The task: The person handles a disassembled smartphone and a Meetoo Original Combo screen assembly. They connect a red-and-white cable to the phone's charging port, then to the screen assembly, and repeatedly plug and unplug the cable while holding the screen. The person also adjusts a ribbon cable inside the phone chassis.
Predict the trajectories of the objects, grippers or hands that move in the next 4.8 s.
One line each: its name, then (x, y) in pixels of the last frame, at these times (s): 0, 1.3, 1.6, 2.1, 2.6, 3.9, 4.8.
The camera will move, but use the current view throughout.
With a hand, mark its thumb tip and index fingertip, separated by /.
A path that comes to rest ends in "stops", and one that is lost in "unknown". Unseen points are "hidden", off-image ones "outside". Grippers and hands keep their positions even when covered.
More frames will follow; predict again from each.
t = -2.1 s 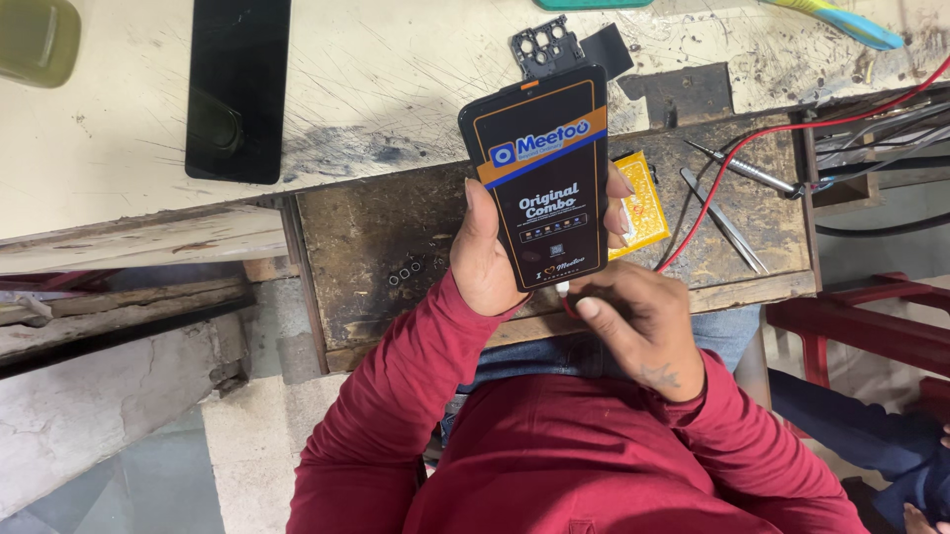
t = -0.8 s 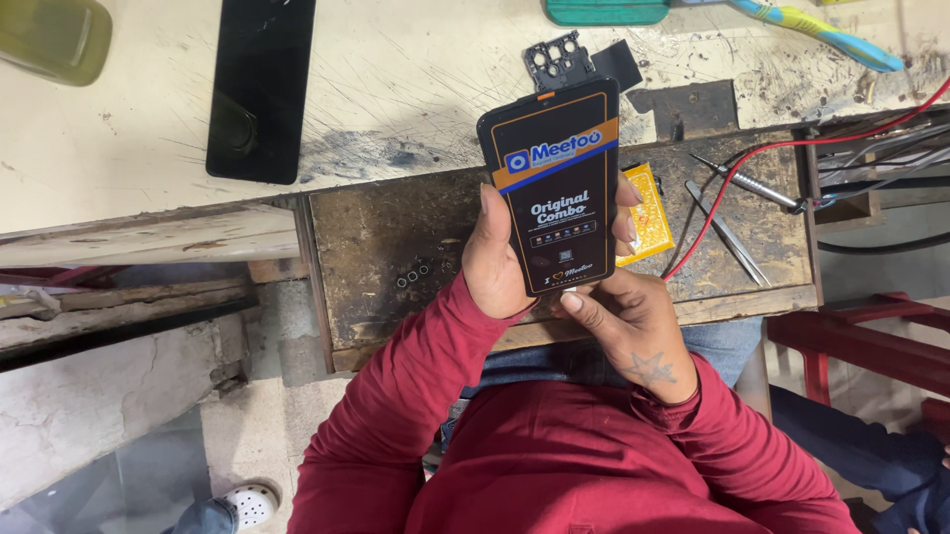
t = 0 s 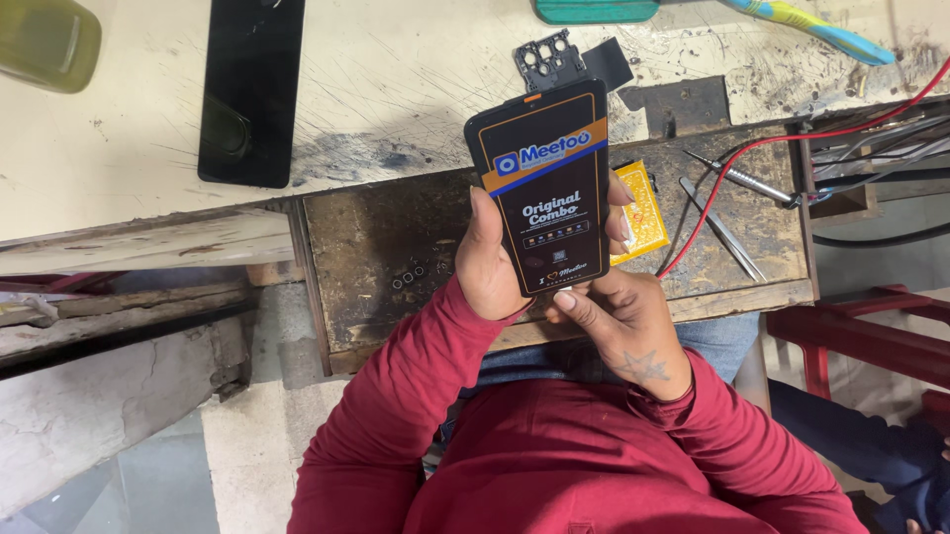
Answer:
smartphone with Meetoo screen: (546, 190) (489, 161) (493, 163) (489, 160) (488, 160) (457, 154) (448, 153)
left hand: (458, 191)/(594, 172) (399, 172)/(545, 158) (402, 179)/(547, 152) (403, 175)/(538, 143) (402, 179)/(536, 148) (371, 158)/(465, 118) (362, 161)/(456, 120)
right hand: (564, 297)/(558, 306) (576, 283)/(563, 277) (571, 282)/(558, 280) (567, 281)/(553, 277) (567, 280)/(553, 277) (554, 277)/(540, 273) (544, 270)/(529, 271)

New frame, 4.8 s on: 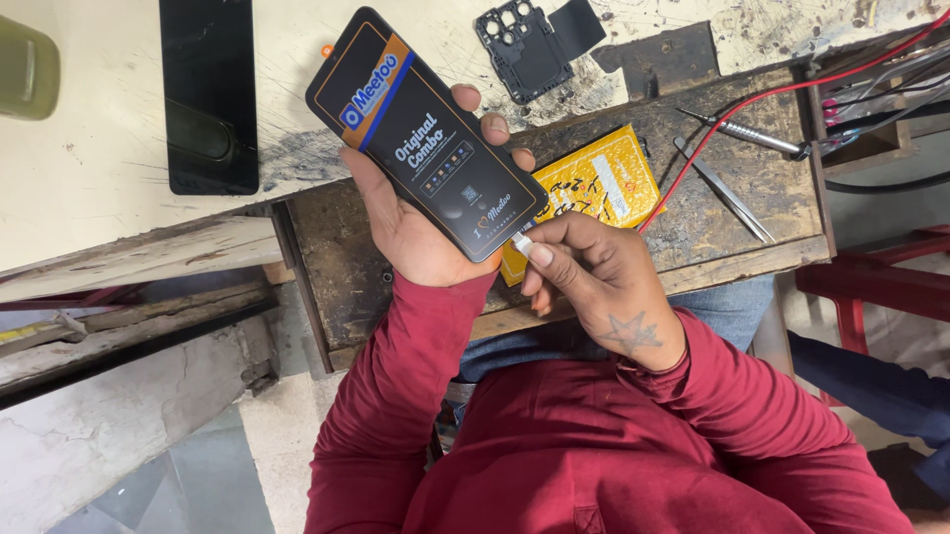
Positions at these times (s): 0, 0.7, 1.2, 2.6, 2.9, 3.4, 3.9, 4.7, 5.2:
smartphone with Meetoo screen: (425, 138) (424, 138) (430, 137) (559, 191) (567, 193) (578, 181) (579, 184) (580, 191) (583, 184)
red charging cable with white plug: (717, 126) (715, 125) (716, 127) (687, 111) stops
left hand: (338, 155)/(427, 103) (340, 158)/(430, 102) (342, 162)/(466, 117) (551, 188)/(568, 182) (553, 194)/(575, 176) (494, 200)/(614, 158) (491, 188)/(615, 169) (503, 186)/(614, 177) (497, 183)/(604, 162)
right hand: (539, 249)/(525, 251) (541, 246)/(528, 250) (542, 248)/(529, 247) (589, 255)/(585, 242) (594, 255)/(587, 237) (594, 252)/(587, 223) (659, 140)/(697, 97) (628, 109)/(610, 93) (615, 180)/(588, 179)

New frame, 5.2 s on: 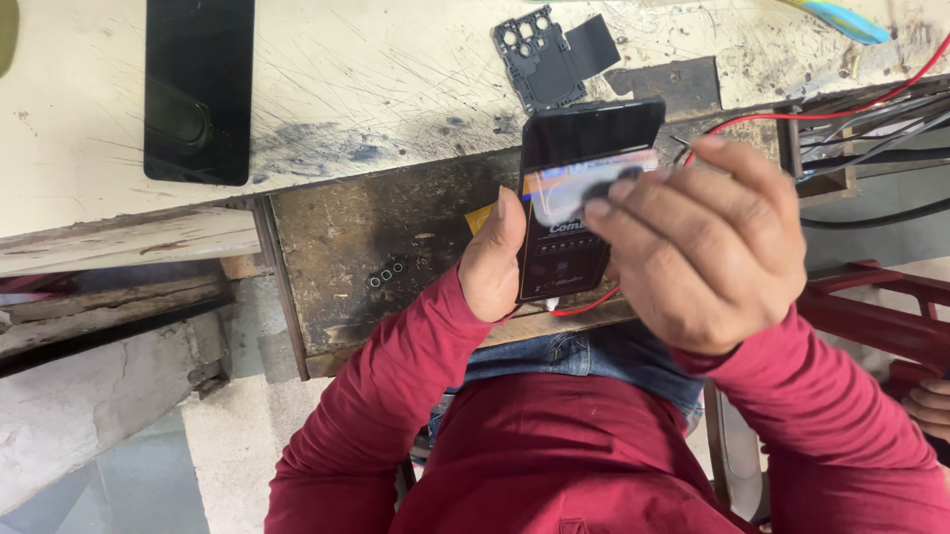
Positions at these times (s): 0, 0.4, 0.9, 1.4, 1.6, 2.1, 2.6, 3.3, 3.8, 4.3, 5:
smartphone with Meetoo screen: (579, 200) (579, 195) (574, 191) (575, 188) (579, 192) (580, 195) (579, 201) (576, 200) (570, 198) (563, 200) (555, 249)
left hand: (496, 193)/(598, 181) (487, 174)/(601, 180) (483, 166)/(594, 179) (483, 164)/(599, 180) (486, 173)/(603, 181) (480, 173)/(610, 201) (488, 173)/(601, 162) (479, 180)/(616, 190) (478, 181)/(608, 197) (478, 192)/(605, 173) (559, 317)/(513, 148)
right hand: (621, 201)/(597, 198) (610, 265)/(590, 262) (609, 264)/(584, 262) (607, 265)/(585, 261) (612, 271)/(588, 270) (592, 295)/(602, 286) (590, 224)/(615, 186) (677, 231)/(687, 210) (642, 259)/(637, 248) (578, 277)/(571, 254) (609, 299)/(620, 259)

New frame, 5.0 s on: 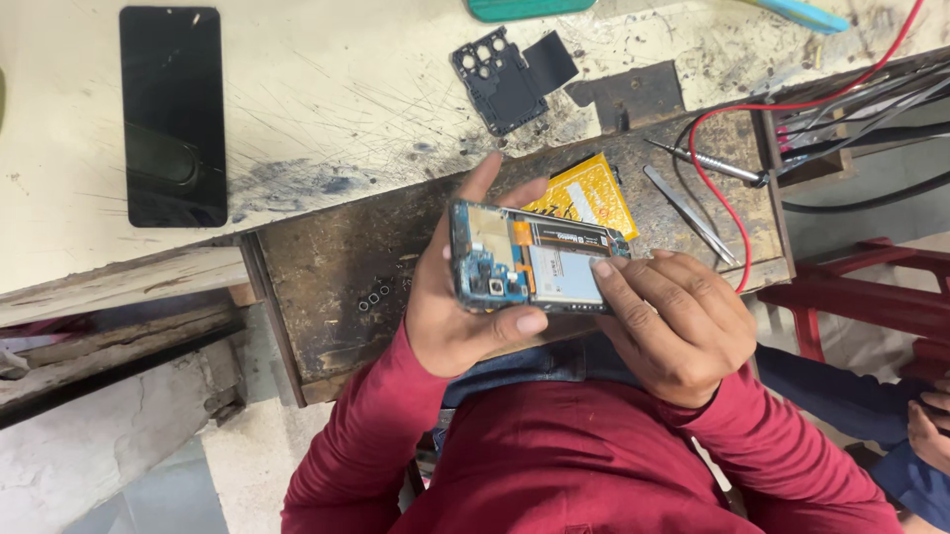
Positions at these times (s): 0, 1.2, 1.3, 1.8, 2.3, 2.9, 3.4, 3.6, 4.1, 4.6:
smartphone with Meetoo screen: (537, 260) (541, 300) (541, 300) (541, 299) (542, 300) (547, 295) (535, 259) (545, 231) (565, 197) (563, 280)
left hand: (541, 328)/(488, 163) (554, 385)/(514, 254) (555, 386)/(513, 253) (554, 386)/(515, 247) (554, 387)/(514, 246) (561, 376)/(522, 245) (530, 292)/(485, 213) (526, 228)/(486, 187) (553, 186)/(507, 163) (521, 314)/(557, 214)
right hand: (599, 303)/(603, 265) (562, 337)/(538, 282) (563, 337)/(538, 282) (568, 335)/(539, 282) (571, 336)/(539, 283) (580, 358)/(562, 291) (648, 283)/(640, 257) (655, 273)/(641, 259) (677, 244)/(659, 241) (625, 322)/(600, 301)

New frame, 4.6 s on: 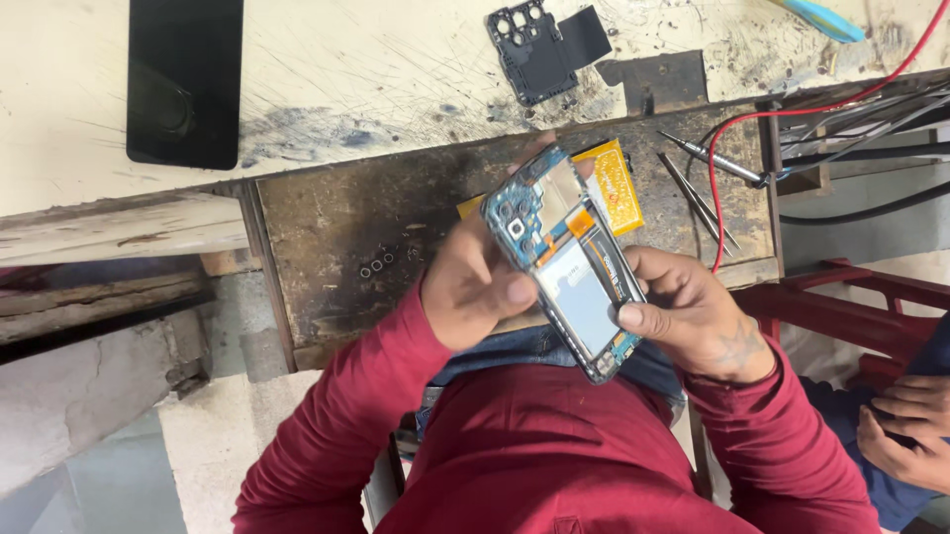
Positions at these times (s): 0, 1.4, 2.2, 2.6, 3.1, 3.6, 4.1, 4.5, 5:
smartphone with Meetoo screen: (567, 263) (557, 323) (556, 324) (554, 327) (555, 327) (559, 335) (559, 337) (561, 341) (560, 344)
left hand: (536, 288)/(570, 195) (578, 347)/(581, 324) (577, 350)/(569, 347) (578, 354)/(579, 343) (584, 356)/(584, 327) (583, 359)/(589, 327) (584, 363)/(590, 329) stops
right hand: (621, 311)/(597, 289) (595, 310)/(605, 294) (591, 311)/(607, 297) (601, 325)/(623, 318) (595, 321)/(603, 307) (593, 320)/(625, 273) (592, 322)/(623, 266) (594, 322)/(620, 279) (592, 327)/(632, 290)

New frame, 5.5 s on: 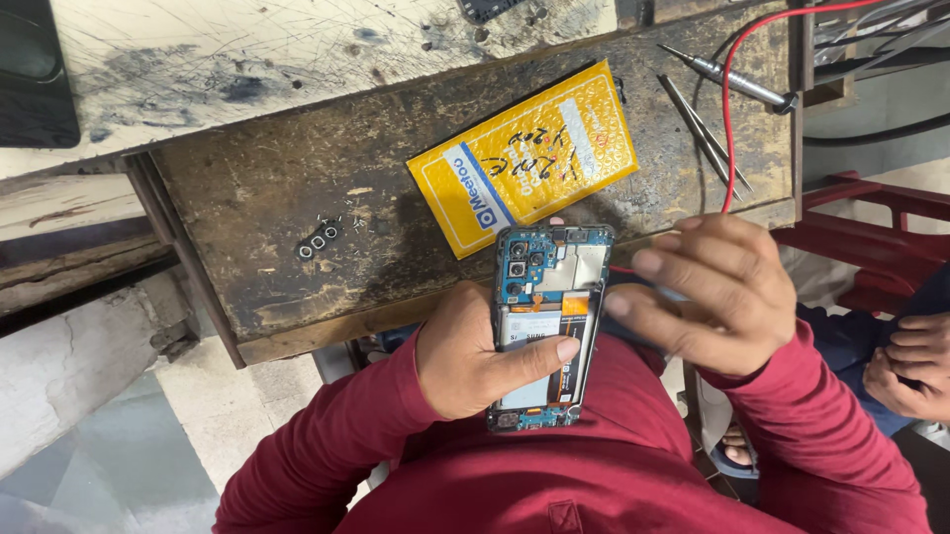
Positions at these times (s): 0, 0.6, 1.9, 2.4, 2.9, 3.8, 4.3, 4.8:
smartphone with Meetoo screen: (548, 326) (556, 346) (562, 358) (566, 359) (565, 354) (566, 318) (556, 322) (558, 316)
left hand: (570, 346)/(584, 310) (578, 373)/(597, 330) (578, 402)/(567, 385) (584, 400)/(580, 377) (582, 396)/(564, 382) (589, 345)/(573, 335) (577, 345)/(552, 336) (581, 341)/(572, 323)
right hand: (615, 285)/(611, 293) (622, 310)/(601, 310) (626, 332)/(598, 325) (631, 331)/(613, 327) (622, 316)/(601, 322) (617, 318)/(577, 282) (606, 320)/(568, 286) (607, 322)/(568, 280)

